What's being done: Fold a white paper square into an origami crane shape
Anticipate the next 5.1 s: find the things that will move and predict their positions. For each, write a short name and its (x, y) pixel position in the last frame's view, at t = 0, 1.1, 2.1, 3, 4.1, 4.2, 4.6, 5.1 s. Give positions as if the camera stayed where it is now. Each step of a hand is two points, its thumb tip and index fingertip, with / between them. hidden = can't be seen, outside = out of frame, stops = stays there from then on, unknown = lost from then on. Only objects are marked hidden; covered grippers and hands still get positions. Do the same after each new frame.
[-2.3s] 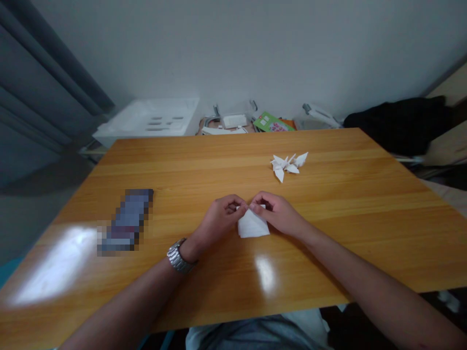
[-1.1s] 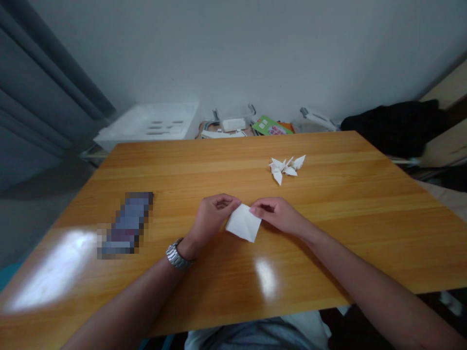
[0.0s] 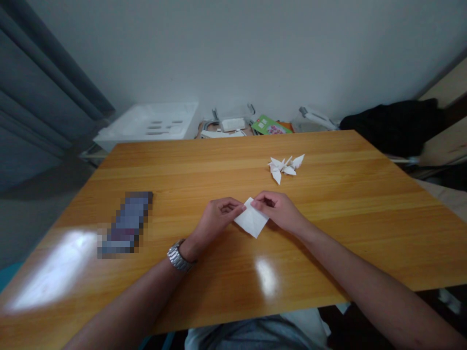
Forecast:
folded white paper square: (252, 219) (250, 207) (240, 201) stops
left hand: (246, 208)/(244, 211) (239, 206)/(239, 201) (243, 222)/(245, 202) (238, 235)/(248, 216) (244, 214)/(244, 201) (244, 214)/(244, 201) (243, 218)/(245, 203) (242, 214)/(244, 204)
right hand: (252, 203)/(253, 209) (255, 197)/(252, 200) (244, 210)/(240, 192) (244, 209)/(242, 190) (255, 209)/(245, 202) (255, 210)/(245, 206) (255, 210)/(246, 208) (254, 212)/(247, 212)

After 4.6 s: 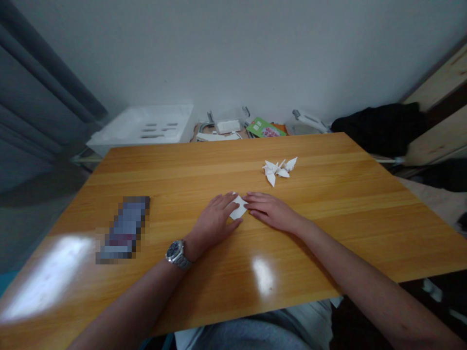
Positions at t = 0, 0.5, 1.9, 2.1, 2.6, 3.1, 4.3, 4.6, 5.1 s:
left hand: (240, 220)/(241, 206) (238, 216)/(240, 207) (243, 223)/(246, 209) (245, 224)/(248, 212) (244, 224)/(248, 212) (245, 225)/(249, 214) (243, 236)/(249, 221) (241, 235)/(248, 224) (239, 235)/(251, 216)
right hand: (251, 212)/(242, 210) (250, 214)/(243, 214) (252, 200)/(249, 202) (251, 199)/(251, 202) stops

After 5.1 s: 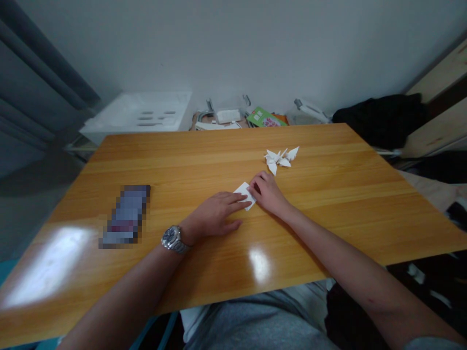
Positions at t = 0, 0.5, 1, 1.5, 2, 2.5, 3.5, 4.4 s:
left hand: (240, 223)/(252, 205) (240, 223)/(250, 206) (236, 220)/(250, 204) (235, 221)/(251, 205) (233, 222)/(249, 211) (234, 220)/(250, 210) (236, 205)/(242, 196) (235, 199)/(234, 199)
right hand: (249, 187)/(251, 189) (249, 187)/(251, 189) (248, 197)/(252, 190) (252, 189)/(254, 185) (253, 185)/(254, 184) (253, 184)/(254, 184) (249, 192)/(244, 190) (245, 204)/(240, 200)

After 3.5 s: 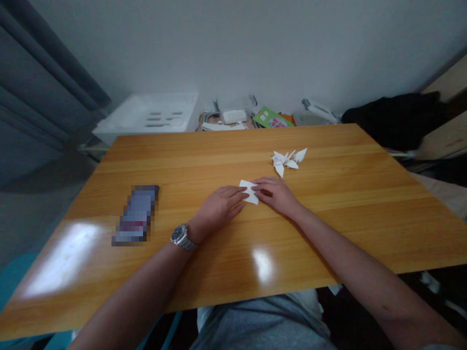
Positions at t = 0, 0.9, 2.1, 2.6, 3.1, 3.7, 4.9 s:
folded white paper square: (249, 193) (246, 202) (252, 200) stops
left hand: (243, 206)/(248, 196) (242, 200)/(241, 199) (248, 214)/(253, 201) (249, 214)/(255, 200) (248, 216)/(257, 203) stops
right hand: (255, 193)/(251, 191) (252, 205)/(246, 201) (261, 195)/(255, 194) (264, 198)/(255, 192) (264, 198)/(254, 191) (263, 197)/(254, 191) (266, 201)/(255, 192)

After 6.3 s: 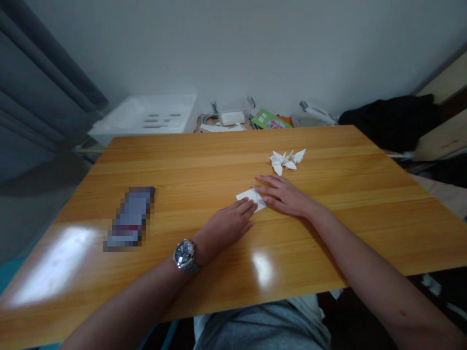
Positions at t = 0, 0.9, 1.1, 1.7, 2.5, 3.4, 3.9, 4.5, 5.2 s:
folded white paper square: (251, 200) (246, 195) (246, 195) (246, 194) (244, 193) (244, 197) (244, 197) (243, 195) (251, 190)
left hand: (254, 223)/(258, 207) (246, 219)/(249, 200) (246, 220)/(250, 202) (245, 220)/(250, 204) (241, 214)/(245, 198) (245, 212)/(243, 200) (247, 211)/(244, 200) (245, 205)/(244, 199) (239, 197)/(241, 185)
right hand: (264, 200)/(253, 188) (260, 215)/(249, 196) (260, 206)/(249, 194) (259, 204)/(251, 183) (259, 208)/(251, 190) (256, 205)/(250, 198) (252, 205)/(250, 199) (252, 203)/(248, 201) (260, 189)/(257, 186)

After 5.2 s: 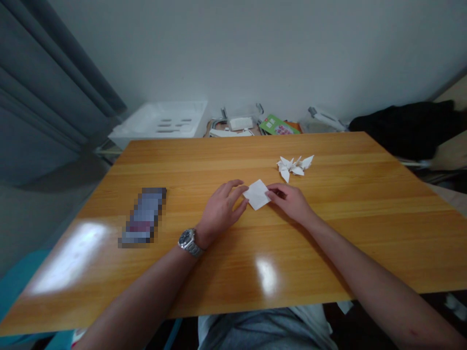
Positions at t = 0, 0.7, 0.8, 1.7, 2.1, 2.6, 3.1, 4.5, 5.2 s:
folded white paper square: (258, 194) (258, 202) (257, 202) (251, 197) (249, 198) (250, 199) (252, 200) (258, 206) (259, 205)
left hand: (246, 200)/(248, 189) (255, 220)/(260, 205) (255, 221)/(260, 205) (251, 212)/(252, 198) (251, 213)/(250, 199) (247, 212)/(250, 199) (248, 213)/(252, 200) (260, 230)/(265, 213) (261, 231)/(264, 217)
right hand: (267, 193)/(264, 191) (265, 197)/(262, 194) (265, 198)/(261, 193) (262, 207)/(258, 205) (260, 211)/(255, 208) (264, 207)/(256, 203) (264, 203)/(258, 204) (263, 199)/(266, 200) (264, 198)/(267, 199)

